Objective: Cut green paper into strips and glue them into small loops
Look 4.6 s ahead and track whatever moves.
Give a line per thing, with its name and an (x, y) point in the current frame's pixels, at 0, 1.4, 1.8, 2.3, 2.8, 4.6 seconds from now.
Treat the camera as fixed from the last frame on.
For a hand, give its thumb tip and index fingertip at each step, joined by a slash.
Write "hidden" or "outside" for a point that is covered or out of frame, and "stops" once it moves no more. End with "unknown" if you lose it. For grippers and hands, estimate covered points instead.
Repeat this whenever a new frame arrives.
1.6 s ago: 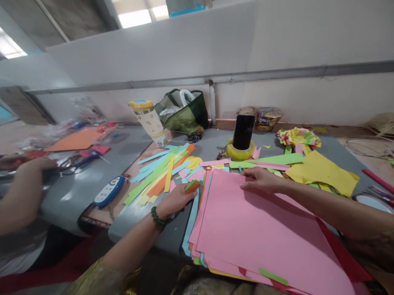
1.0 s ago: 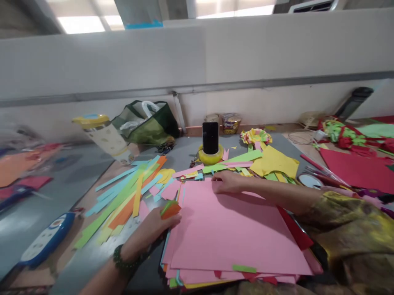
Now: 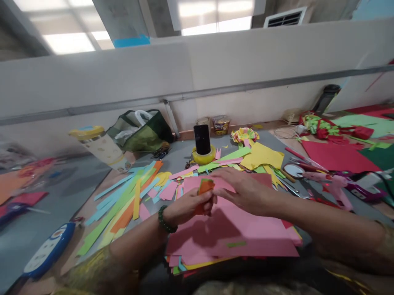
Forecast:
bunch of short green and orange paper strips: (206, 187) (155, 182) (161, 175) (195, 189) (174, 178) (168, 193)
short orange paper strip: hidden hidden hidden (200, 190) (206, 201) (224, 204)
left hand: (218, 191)/(213, 203) (166, 188)/(156, 186) (167, 168)/(178, 167) (209, 195)/(209, 195) (180, 182)/(182, 185) (213, 206)/(221, 210)
right hand: (214, 190)/(208, 180) (210, 187)/(211, 191) (210, 184)/(210, 189) (207, 187)/(208, 189) (207, 189)/(213, 193) (322, 188)/(337, 196)

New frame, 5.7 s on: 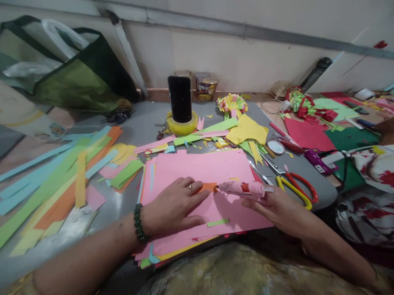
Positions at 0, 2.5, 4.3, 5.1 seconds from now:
short orange paper strip: (209, 188) (202, 182) (189, 172) (195, 172)
pink hot glue gun: (245, 189) (333, 167) stops
left hand: (207, 222)/(209, 196) (190, 189)/(189, 191) (191, 169)/(184, 181) (195, 176)/(195, 181)
right hand: (239, 202)/(225, 189) (332, 174)/(329, 174) (195, 183)/(193, 189) (196, 171)/(202, 170)

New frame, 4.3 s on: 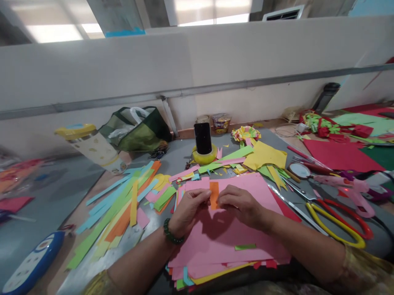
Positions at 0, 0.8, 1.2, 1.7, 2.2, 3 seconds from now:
short orange paper strip: (214, 195) (219, 195) (220, 196) (222, 198) (218, 202) (166, 185)
left hand: (216, 192)/(210, 203) (220, 199)/(219, 204) (221, 200)/(222, 206) (222, 202)/(223, 206) (224, 206)/(220, 207) (165, 182)/(163, 186)
right hand: (220, 205)/(219, 211) (220, 194)/(225, 193) (221, 194)/(226, 190) (220, 195)/(223, 185) (218, 198)/(221, 192) (219, 198)/(220, 194)

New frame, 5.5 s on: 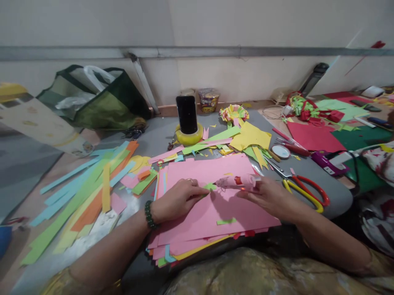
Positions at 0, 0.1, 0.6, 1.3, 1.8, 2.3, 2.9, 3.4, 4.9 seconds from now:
pink hot glue gun: (239, 182) (236, 182) (233, 182) (236, 184) (310, 164) (310, 161) (326, 166) stops
short green paper strip: (209, 188) (209, 187) (208, 186) (209, 188) (204, 185) (197, 174) (201, 179) (201, 184) (205, 183)
left hand: (205, 194)/(211, 195) (205, 193)/(211, 195) (204, 194)/(211, 195) (206, 194)/(212, 196) (203, 187)/(208, 175) (204, 181)/(197, 188) (204, 184)/(198, 195) (203, 181)/(197, 195) (208, 186)/(210, 193)
right hand: (233, 190)/(233, 190) (232, 190)/(233, 191) (230, 191)/(226, 191) (230, 191)/(231, 194) (288, 173)/(275, 172) (299, 164)/(306, 173) (245, 189)/(231, 190) (208, 194)/(206, 200) (204, 183)/(212, 178)

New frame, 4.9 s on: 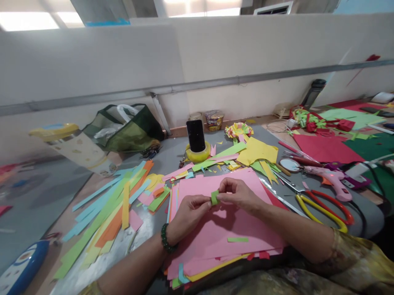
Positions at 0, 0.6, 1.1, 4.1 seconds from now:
pink hot glue gun: (330, 178) (330, 178) (330, 178) (327, 186)
short green paper strip: (215, 198) (215, 197) (211, 196) (174, 181)
left hand: (218, 201)/(221, 209) (223, 202)/(217, 208) (208, 200)/(203, 200) (211, 212)/(216, 206)
right hand: (214, 198)/(221, 193) (215, 200)/(219, 190) (214, 198)/(217, 190) (299, 196)/(304, 201)

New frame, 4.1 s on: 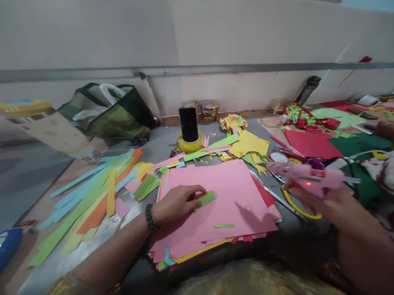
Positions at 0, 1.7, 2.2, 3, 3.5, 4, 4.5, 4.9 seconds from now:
pink hot glue gun: (311, 177) (233, 191) (329, 158) (315, 170) stops
short green paper strip: (206, 199) (206, 199) (202, 191) (203, 182) (207, 190) (206, 186) (208, 187) (208, 188)
left hand: (200, 201)/(206, 196) (201, 199)/(211, 197) (205, 192)/(197, 201) (206, 190)/(195, 194) (210, 195)/(202, 199) (208, 188)/(207, 196) (210, 191)/(209, 198) (209, 193)/(209, 199)
right hand: (284, 186)/(288, 191) (229, 204)/(245, 205) (307, 166)/(302, 167) (297, 179)/(303, 186) (217, 197)/(209, 198) (208, 189)/(215, 193) stops

